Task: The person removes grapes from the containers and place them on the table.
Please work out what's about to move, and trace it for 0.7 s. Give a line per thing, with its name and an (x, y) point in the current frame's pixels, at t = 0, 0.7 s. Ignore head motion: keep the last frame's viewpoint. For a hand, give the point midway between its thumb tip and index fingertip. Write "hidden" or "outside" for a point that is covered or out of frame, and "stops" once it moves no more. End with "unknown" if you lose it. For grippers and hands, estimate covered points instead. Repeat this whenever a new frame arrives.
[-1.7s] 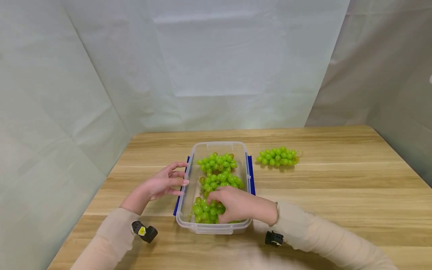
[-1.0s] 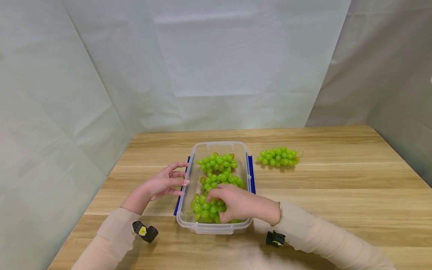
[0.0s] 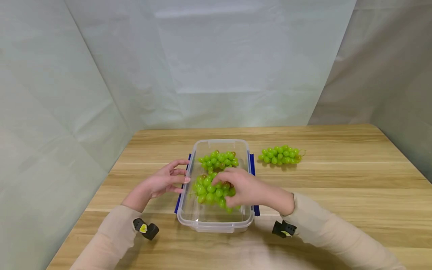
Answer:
bunch of green grapes: (216, 193) (219, 184)
right hand: (213, 193) (218, 184)

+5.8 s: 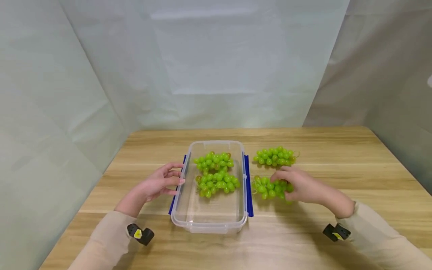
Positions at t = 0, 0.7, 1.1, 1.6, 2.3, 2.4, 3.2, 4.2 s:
bunch of green grapes: (275, 188) (274, 199) stops
right hand: (273, 189) (272, 198) (269, 198) (268, 197) (263, 192) (262, 191) (249, 174) (227, 171)

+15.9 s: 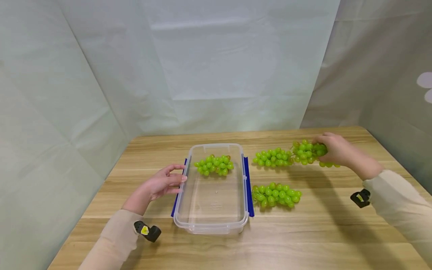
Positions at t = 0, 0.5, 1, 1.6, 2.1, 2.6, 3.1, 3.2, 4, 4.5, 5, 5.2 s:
bunch of green grapes: (315, 153) (316, 155) (318, 158) (319, 160) (321, 164) stops
right hand: (309, 152) (310, 154) (313, 156) (314, 159) (315, 163) (314, 162) (312, 161) (311, 160) (308, 155) (300, 151) (294, 149) (292, 149)

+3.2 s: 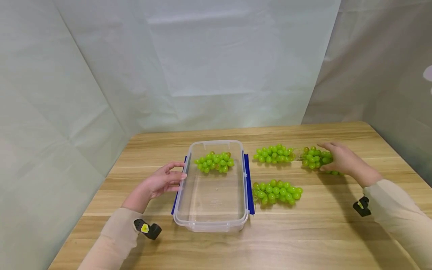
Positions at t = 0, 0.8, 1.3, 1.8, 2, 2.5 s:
right hand: (313, 157) (309, 151) (302, 148) (296, 146) (293, 145) (281, 142)

